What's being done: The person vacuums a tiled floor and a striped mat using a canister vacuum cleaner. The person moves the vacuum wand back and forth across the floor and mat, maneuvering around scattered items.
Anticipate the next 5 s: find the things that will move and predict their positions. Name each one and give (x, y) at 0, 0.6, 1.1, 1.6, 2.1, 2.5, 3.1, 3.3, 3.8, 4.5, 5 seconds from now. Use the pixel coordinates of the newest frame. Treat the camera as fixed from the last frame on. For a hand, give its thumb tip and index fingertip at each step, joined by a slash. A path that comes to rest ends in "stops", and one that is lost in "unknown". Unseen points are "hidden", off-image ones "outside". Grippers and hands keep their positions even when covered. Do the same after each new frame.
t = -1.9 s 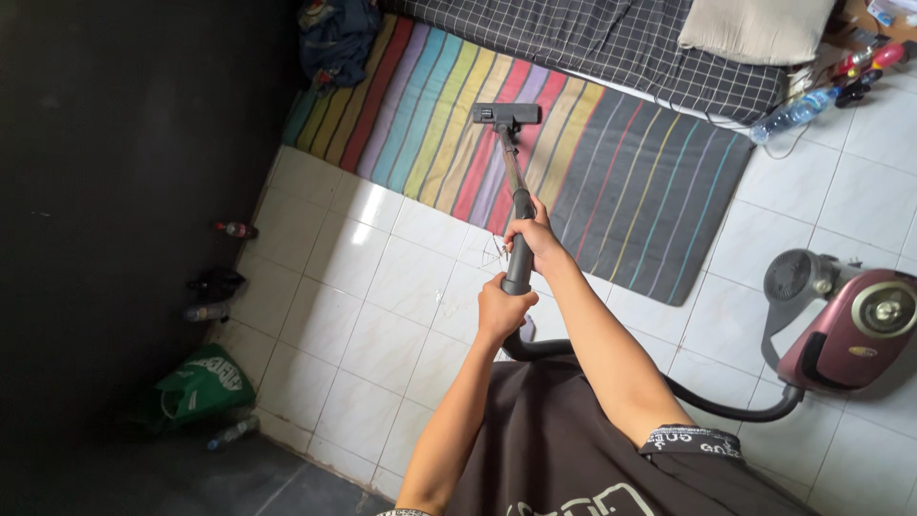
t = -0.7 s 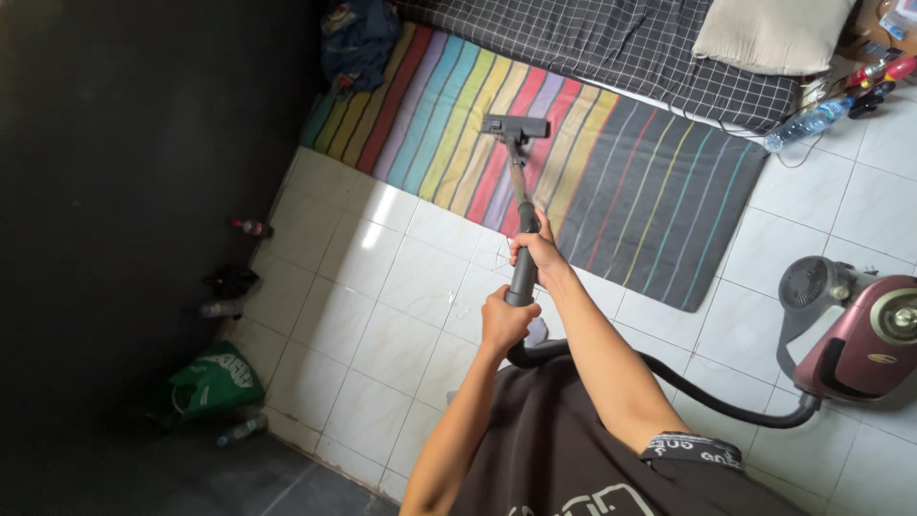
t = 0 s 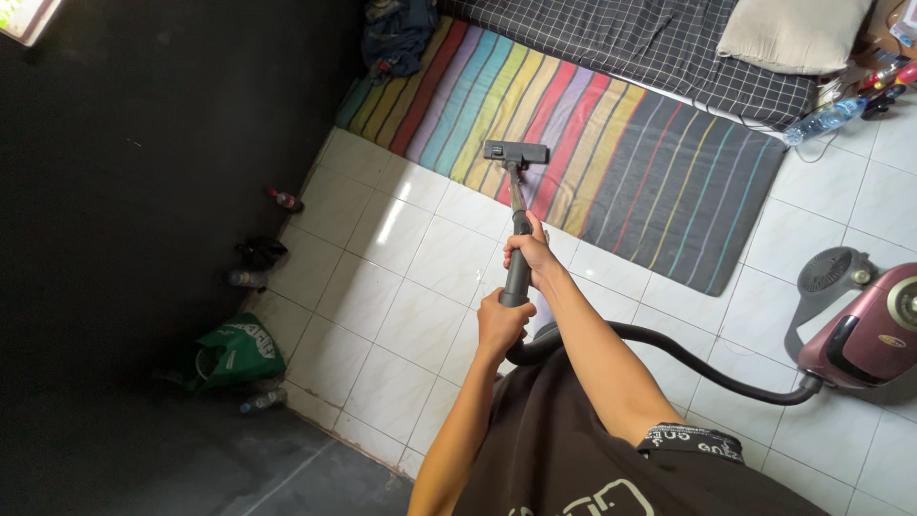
vacuum wand with floor nozzle: (520, 229) (511, 193) (489, 164) (479, 172) (487, 200) (487, 208) (483, 177) (474, 167) (474, 147) (506, 170) (510, 179)
left hand: (530, 308)/(521, 304) (524, 274)/(516, 271) (504, 245)/(496, 242) (492, 253)/(483, 251) (497, 280)/(489, 277) (501, 283)/(492, 280) (498, 246)/(491, 247) (494, 230)/(487, 232) (501, 189)/(491, 192) (531, 233)/(520, 233) (529, 244)/(516, 243)
right hand: (509, 246)/(529, 210) (499, 216)/(518, 181) (480, 192)/(499, 157) (470, 198)/(489, 165) (478, 222)/(498, 187) (480, 224)/(499, 188) (475, 191)/(489, 157) (464, 180)/(475, 146) (461, 144)/(456, 116) (496, 180)/(498, 156) (502, 182)/(507, 158)

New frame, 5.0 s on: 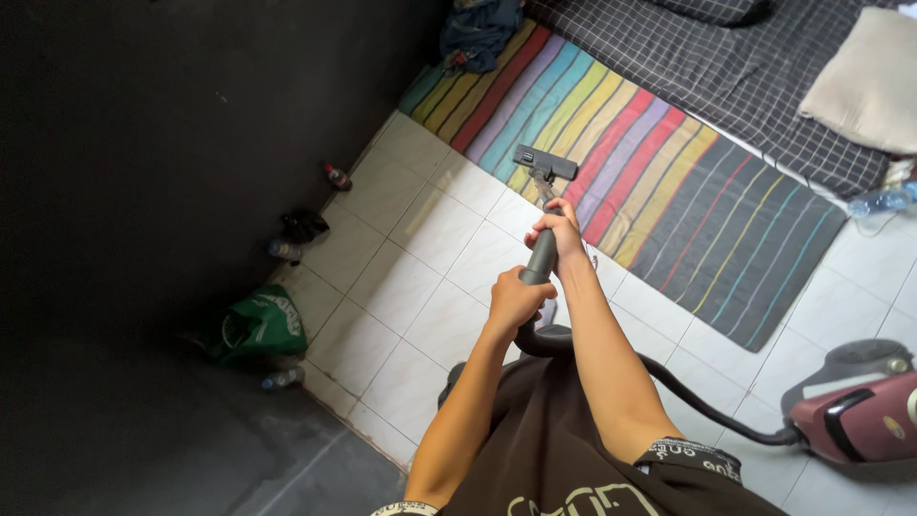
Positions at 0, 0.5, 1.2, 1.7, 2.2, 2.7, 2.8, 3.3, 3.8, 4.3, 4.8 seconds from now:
vacuum wand with floor nozzle: (549, 225) (516, 217) (526, 187) (540, 212) (540, 203) (514, 179) (512, 172) (521, 164) (536, 148) (527, 147) (517, 132)
left hand: (553, 292)/(540, 288) (511, 282)/(503, 279) (538, 231)/(530, 227) (546, 267)/(537, 262) (543, 269)/(532, 260) (519, 239)/(509, 233) (519, 230)/(509, 226) (531, 224)/(521, 220) (539, 219)/(529, 214) (529, 215)/(521, 211) (521, 205)/(513, 201)
right hand: (539, 226)/(549, 204) (504, 219)/(517, 200) (516, 171)/(523, 152) (528, 204)/(538, 185) (529, 197)/(539, 175) (503, 183)/(512, 165) (501, 176)/(510, 157) (513, 169)/(518, 150) (526, 155)/(534, 134) (515, 161)/(524, 142) (506, 158)/(513, 139)

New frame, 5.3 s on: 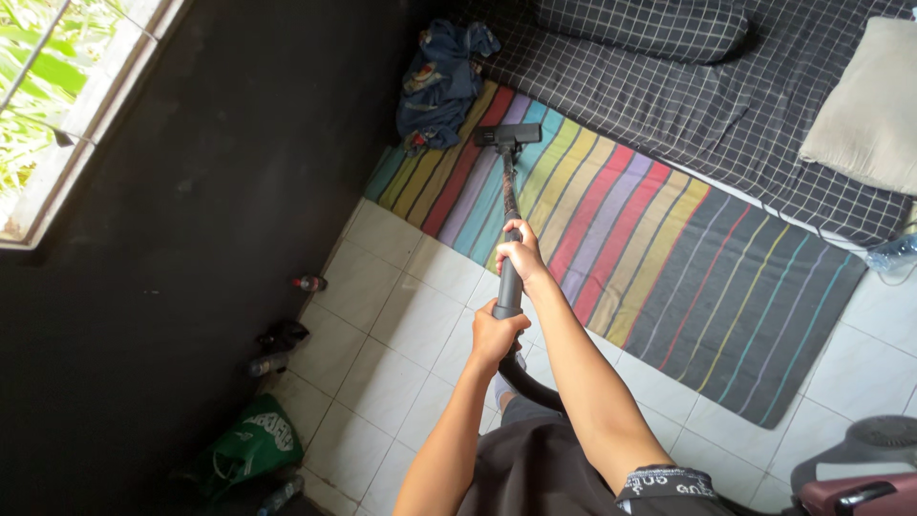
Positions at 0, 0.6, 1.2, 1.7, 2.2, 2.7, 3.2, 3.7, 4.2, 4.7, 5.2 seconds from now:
vacuum wand with floor nozzle: (512, 229) (523, 245) (510, 253) (492, 213) (502, 217) (512, 262) (502, 289) (493, 269) (500, 224) (494, 208) (499, 271)
left hand: (525, 320)/(517, 314) (530, 340)/(520, 332) (501, 346)/(494, 337) (489, 302)/(483, 297) (496, 314)/(488, 307) (508, 363)/(500, 352) (496, 390)/(489, 381) (483, 372)/(475, 364) (492, 318)/(485, 312) (489, 297)/(483, 292) (488, 377)/(480, 368)
right hand: (502, 251)/(507, 228) (512, 261)/(520, 237) (500, 265)/(510, 242) (484, 238)/(492, 217) (491, 245)/(501, 224) (502, 280)/(512, 257) (492, 303)/(504, 278) (478, 295)/(489, 272) (485, 251)/(494, 232) (483, 230)/(492, 211) (489, 293)/(499, 271)

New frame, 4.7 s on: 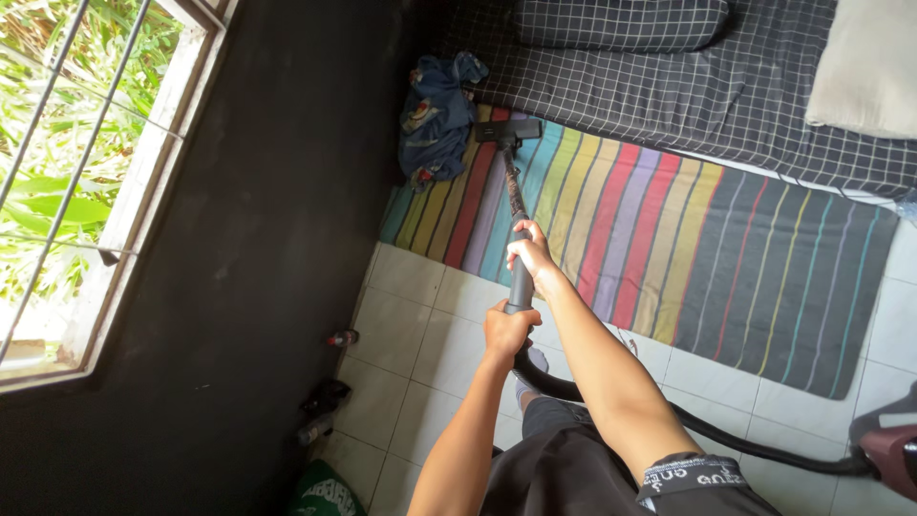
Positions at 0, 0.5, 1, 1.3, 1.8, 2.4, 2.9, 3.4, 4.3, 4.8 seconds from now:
vacuum wand with floor nozzle: (520, 226) (540, 290) (550, 338) (558, 347) (548, 350) (597, 318) (605, 253) (604, 246) (580, 335) (578, 349)
left hand: (536, 318)/(528, 314) (553, 401)/(542, 392) (566, 450)/(555, 438) (569, 461)/(557, 447) (562, 468)/(551, 454) (609, 459)/(594, 438) (607, 375)/(595, 360) (605, 354)/(594, 344) (578, 451)/(567, 434) (577, 468)/(566, 453)
right hand: (511, 249)/(516, 228) (531, 312)/(537, 287) (538, 353)/(544, 324) (542, 360)/(550, 331) (532, 369)/(538, 340) (576, 353)/(580, 321) (583, 274)/(589, 252) (582, 271)/(588, 251) (559, 354)/(567, 329) (558, 367)/(566, 343)

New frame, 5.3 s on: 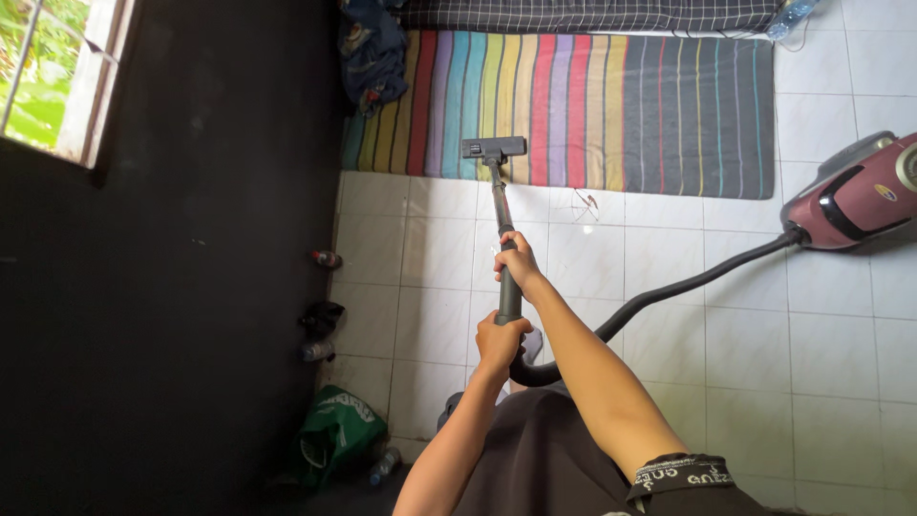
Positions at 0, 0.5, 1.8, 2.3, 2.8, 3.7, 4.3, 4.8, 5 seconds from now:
vacuum wand with floor nozzle: (507, 236) (512, 256) (521, 138) (521, 101) (527, 119) (541, 212) (570, 200) (579, 210) (576, 196)
left hand: (528, 325)/(520, 322) (535, 343)/(525, 342) (539, 230)/(530, 226) (537, 185)/(527, 182) (546, 207)/(536, 207) (563, 300)/(554, 299) (594, 279)/(581, 277) (604, 285)/(592, 282) (599, 275)/(586, 271)
right hand: (500, 260)/(502, 242) (504, 276)/(507, 257) (510, 165)/(513, 145) (511, 135)/(515, 118) (515, 154)/(517, 135) (529, 233)/(532, 211) (550, 210)/(554, 187) (560, 209)/(564, 187) (559, 200)/(562, 177)

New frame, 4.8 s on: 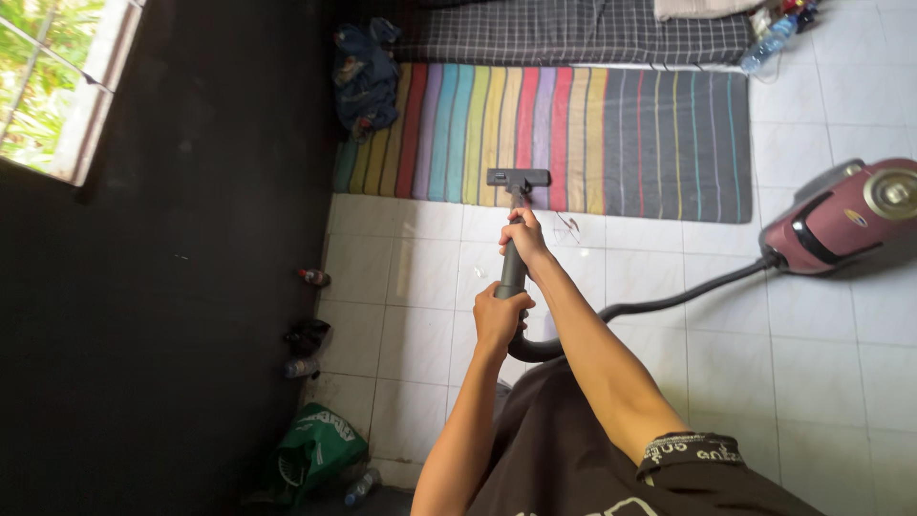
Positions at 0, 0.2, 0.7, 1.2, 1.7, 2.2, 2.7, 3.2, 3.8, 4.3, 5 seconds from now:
vacuum wand with floor nozzle: (516, 235) (512, 223) (490, 182) (488, 159) (485, 159) (502, 194) (503, 235) (519, 256) (526, 255) (524, 260) (555, 236)
left hand: (528, 300)/(521, 298) (525, 291)/(516, 288) (503, 258)/(495, 254) (496, 236)/(486, 234) (487, 241)/(481, 238) (507, 273)/(499, 270) (512, 312)/(506, 307) (527, 338)/(520, 335) (535, 335)/(528, 334) (533, 345)/(526, 342) (571, 321)/(561, 315)
right hand: (504, 235)/(510, 216) (503, 227)/(507, 207) (482, 200)/(487, 182) (482, 186)/(488, 168) (474, 189)/(481, 171) (495, 219)/(501, 200) (494, 256)/(502, 234) (510, 274)/(517, 252) (515, 272)/(521, 254) (511, 277)/(518, 258) (541, 244)/(544, 222)

